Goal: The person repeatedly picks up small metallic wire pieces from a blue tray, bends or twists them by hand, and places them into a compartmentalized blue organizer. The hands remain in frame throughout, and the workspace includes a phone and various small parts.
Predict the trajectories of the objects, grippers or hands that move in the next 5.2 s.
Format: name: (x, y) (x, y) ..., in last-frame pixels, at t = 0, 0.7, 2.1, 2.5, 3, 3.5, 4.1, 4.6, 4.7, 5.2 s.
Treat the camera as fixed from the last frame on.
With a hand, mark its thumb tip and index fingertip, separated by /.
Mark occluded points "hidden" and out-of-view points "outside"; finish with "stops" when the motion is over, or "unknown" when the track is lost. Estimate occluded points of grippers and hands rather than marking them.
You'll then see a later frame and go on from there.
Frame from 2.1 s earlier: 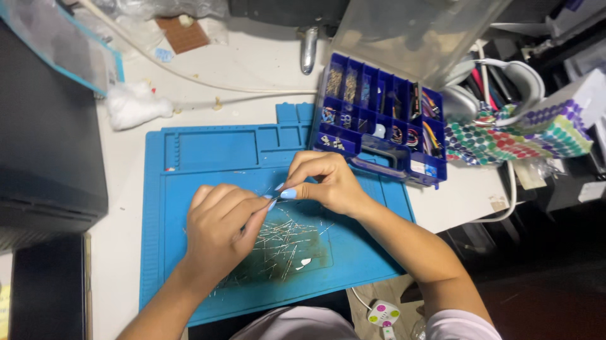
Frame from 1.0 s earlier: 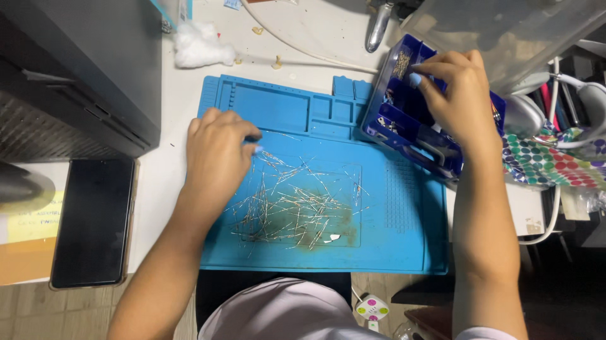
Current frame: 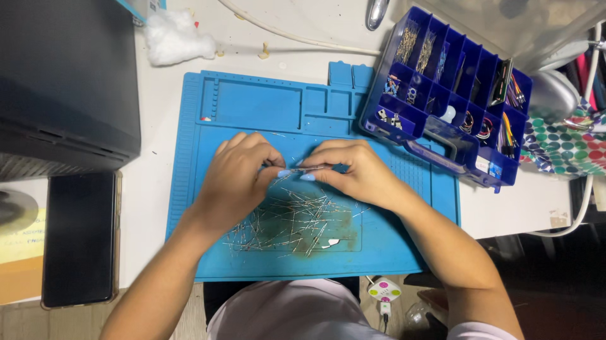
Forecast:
small bunch of thin wire resistors: (297, 169) (307, 159) (311, 161) (312, 171) (310, 174) (315, 177) (310, 178) (352, 154) (366, 127) (411, 35)
left hand: (280, 171)/(279, 170) (283, 187)/(284, 183) (306, 173)/(302, 157) (298, 167)/(300, 174) (311, 181)/(306, 167) (308, 177)/(302, 178) (302, 174)/(295, 173) (297, 171)/(286, 162) (292, 162)/(278, 153) (251, 138)/(255, 132)
right hand: (304, 175)/(300, 168) (320, 155)/(315, 162) (322, 162)/(319, 158) (323, 168)/(320, 170) (321, 172)/(318, 172) (326, 173)/(323, 178) (318, 182)/(316, 174) (363, 152)/(364, 154) (411, 95)/(412, 102) (418, 39)/(416, 28)

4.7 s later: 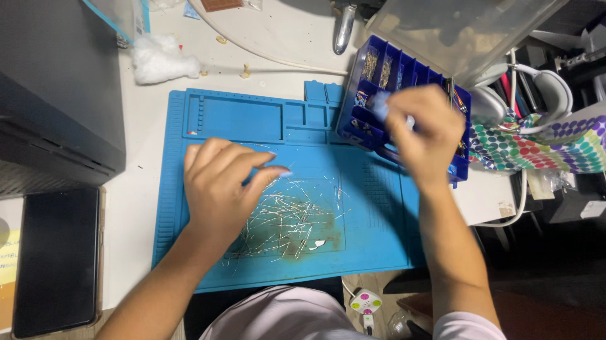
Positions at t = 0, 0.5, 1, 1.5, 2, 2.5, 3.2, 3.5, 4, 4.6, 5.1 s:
small bunch of thin wire resistors: (345, 132) (373, 59) hidden hidden hidden hidden hidden hidden hidden hidden hidden
thin wire resistor: hidden hidden hidden hidden hidden (297, 162) (303, 163) (301, 165) (302, 172) (303, 166) (303, 173)
left hand: (284, 165)/(272, 157) (240, 148)/(244, 143) (247, 149)/(253, 149) (254, 154)/(250, 150) (276, 156)/(270, 157) (298, 177)/(295, 159) (283, 167)/(290, 165) (297, 170)/(296, 145) (285, 169)/(295, 170) (291, 166)/(292, 151) (288, 165)/(297, 170)
right hand: (381, 104)/(382, 110) (380, 62)/(377, 53) (329, 125)/(325, 121) (311, 152)/(307, 152) (295, 169)/(292, 150) (311, 158)/(306, 159) (321, 154)/(316, 159) (316, 159)/(315, 162) (307, 171)/(308, 174) (314, 163)/(316, 164) (309, 173)/(309, 173)

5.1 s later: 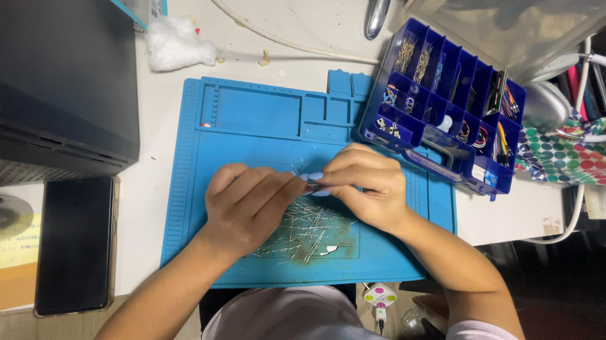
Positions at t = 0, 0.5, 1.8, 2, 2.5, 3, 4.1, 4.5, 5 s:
left hand: (293, 176)/(304, 181) (285, 182)/(300, 186) (283, 167)/(278, 158) (277, 159)/(275, 160) (282, 182)/(277, 171) (290, 183)/(297, 183) (330, 217)/(323, 218) (313, 215)/(325, 214) (324, 242)/(325, 223)
right hand: (318, 183)/(318, 184) (321, 187)/(321, 193) (426, 97)/(426, 101) (429, 56)/(431, 58) (390, 99)/(391, 94) (324, 252)/(319, 219) (340, 234)/(349, 215) (344, 223)/(345, 220) (354, 239)/(347, 233)

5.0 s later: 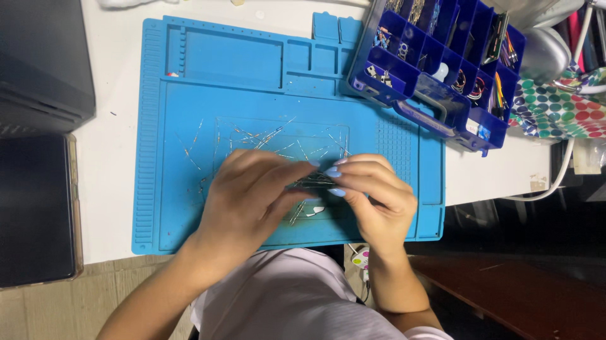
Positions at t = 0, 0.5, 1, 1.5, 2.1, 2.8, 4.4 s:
small bunch of thin wire resistors: (320, 179) (330, 193) (341, 203) (360, 187) hidden hidden hidden
left hand: (309, 191)/(309, 169) (322, 187)/(321, 192) (313, 187)/(330, 202) (310, 172)/(326, 184) (284, 166)/(283, 172) (292, 153)/(293, 163) (300, 173)/(315, 183)
right hand: (340, 186)/(333, 182) (350, 197)/(340, 195) (347, 202)/(347, 196) (395, 192)/(389, 190) outside (322, 187)/(320, 173) (347, 189)/(343, 192)

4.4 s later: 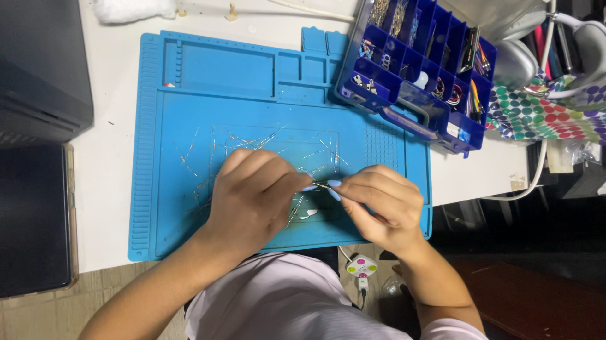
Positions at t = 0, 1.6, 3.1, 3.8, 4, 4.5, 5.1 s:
left hand: (294, 174)/(308, 182) (327, 185)/(343, 180) (353, 201)/(354, 197) (335, 204)/(343, 207) (328, 206)/(339, 211) (355, 217)/(341, 202) (350, 209)/(335, 212)
right hand: (338, 188)/(334, 190) (400, 29)/(400, 27) (365, 202)/(362, 199) (365, 200)/(360, 202) (367, 199)/(365, 200) (360, 199)/(357, 199) (354, 211)/(346, 209)

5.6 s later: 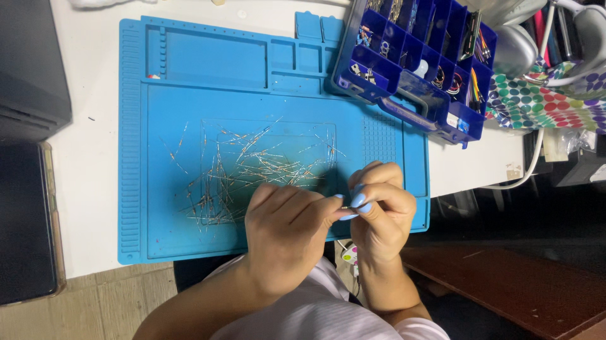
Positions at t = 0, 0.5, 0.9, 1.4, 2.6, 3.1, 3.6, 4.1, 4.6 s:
thin wire resistor: hidden hidden hidden hidden hidden hidden (305, 202) (322, 203) (322, 213)
left hand: (347, 203)/(336, 208) (346, 200)/(337, 201) (292, 181)/(294, 191) (211, 173)/(211, 176) (293, 216)/(283, 211) (287, 208)/(283, 206) (291, 208)/(284, 211) (320, 214)/(307, 201) (314, 214)/(314, 214)
right hand: (361, 203)/(354, 202) (372, 197)/(367, 193) (462, 1)/(462, 11) outside (308, 206)/(303, 195) (312, 208)/(309, 189) (324, 195)/(322, 190) (338, 194)/(337, 193) (332, 210)/(329, 210)

